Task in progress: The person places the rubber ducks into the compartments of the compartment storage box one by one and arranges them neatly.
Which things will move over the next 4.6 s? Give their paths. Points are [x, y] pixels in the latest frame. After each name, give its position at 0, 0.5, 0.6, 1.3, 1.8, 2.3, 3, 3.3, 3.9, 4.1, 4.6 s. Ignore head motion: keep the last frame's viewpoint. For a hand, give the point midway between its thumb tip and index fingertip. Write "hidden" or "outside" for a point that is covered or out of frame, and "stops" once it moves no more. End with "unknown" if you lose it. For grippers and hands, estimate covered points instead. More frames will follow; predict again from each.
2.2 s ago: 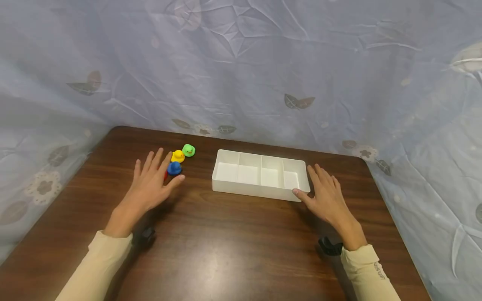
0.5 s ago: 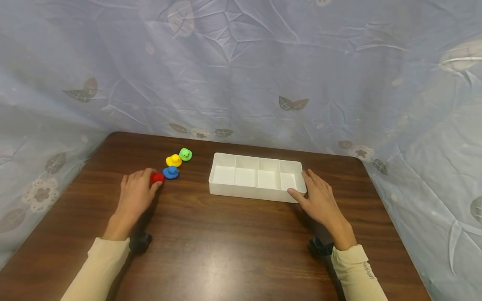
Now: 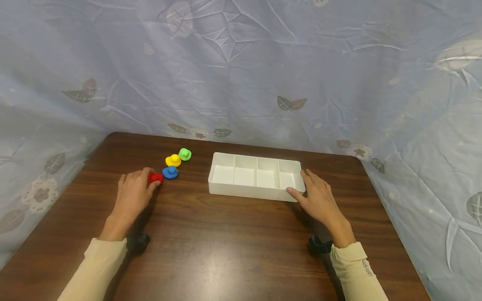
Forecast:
red rubber duck: [156, 178] [160, 174] [162, 173] [181, 167] [195, 165] [208, 165] [225, 164] [232, 165] [246, 166] [248, 167] [262, 167]
left hand: [156, 177] [161, 173] [163, 172] [180, 167] [195, 164] [208, 164] [224, 165] [231, 166] [245, 167] [247, 167] [261, 166]

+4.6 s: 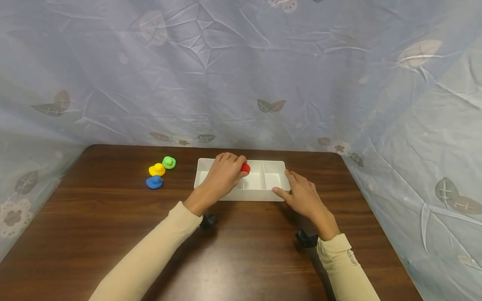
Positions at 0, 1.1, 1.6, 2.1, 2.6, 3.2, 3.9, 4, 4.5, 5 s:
red rubber duck: [246, 169] [273, 172] [278, 175] [277, 176] [273, 186] [276, 185] [276, 182] stops
left hand: [245, 169] [272, 172] [276, 175] [277, 173] [274, 181] [275, 185] [274, 180] [274, 179] [252, 165] [202, 160]

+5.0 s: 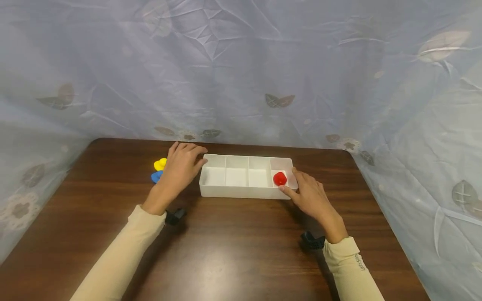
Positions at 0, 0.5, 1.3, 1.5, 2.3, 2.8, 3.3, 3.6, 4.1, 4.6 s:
blue rubber duck: [157, 176] [157, 176] [161, 177] [160, 176] [158, 175] [157, 171] [160, 163] [166, 160] [177, 160] [182, 159]
left hand: [207, 156] [167, 162] [162, 174] [162, 174] [159, 174] [158, 169] [162, 163] [168, 159] [179, 159] [183, 158]

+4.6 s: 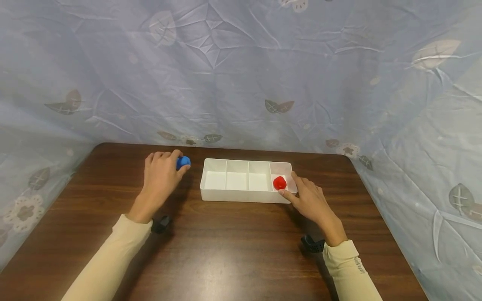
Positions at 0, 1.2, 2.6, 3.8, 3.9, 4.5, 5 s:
blue rubber duck: [184, 162] [199, 162] [215, 165] [231, 167] [233, 167] [240, 169] [247, 170]
left hand: [185, 162] [201, 160] [217, 164] [233, 167] [235, 167] [241, 168] [247, 171]

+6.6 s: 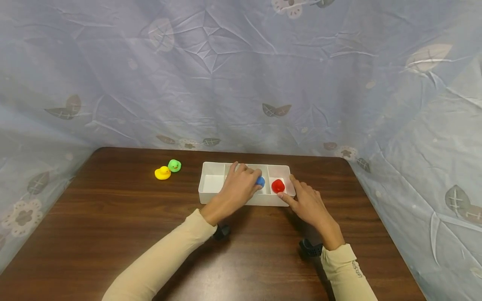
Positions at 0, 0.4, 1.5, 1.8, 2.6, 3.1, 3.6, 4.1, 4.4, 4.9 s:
left hand: [259, 183] [259, 184] [261, 180] [258, 186] [259, 184] [259, 181] [257, 176] [247, 171] [234, 167] [217, 165]

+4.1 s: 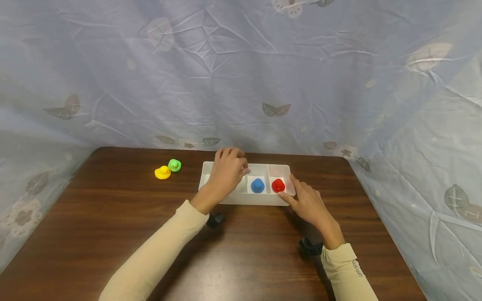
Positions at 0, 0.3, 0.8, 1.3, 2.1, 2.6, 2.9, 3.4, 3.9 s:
left hand: [247, 171] [234, 167] [217, 165] [197, 162] [166, 165] [165, 168] stops

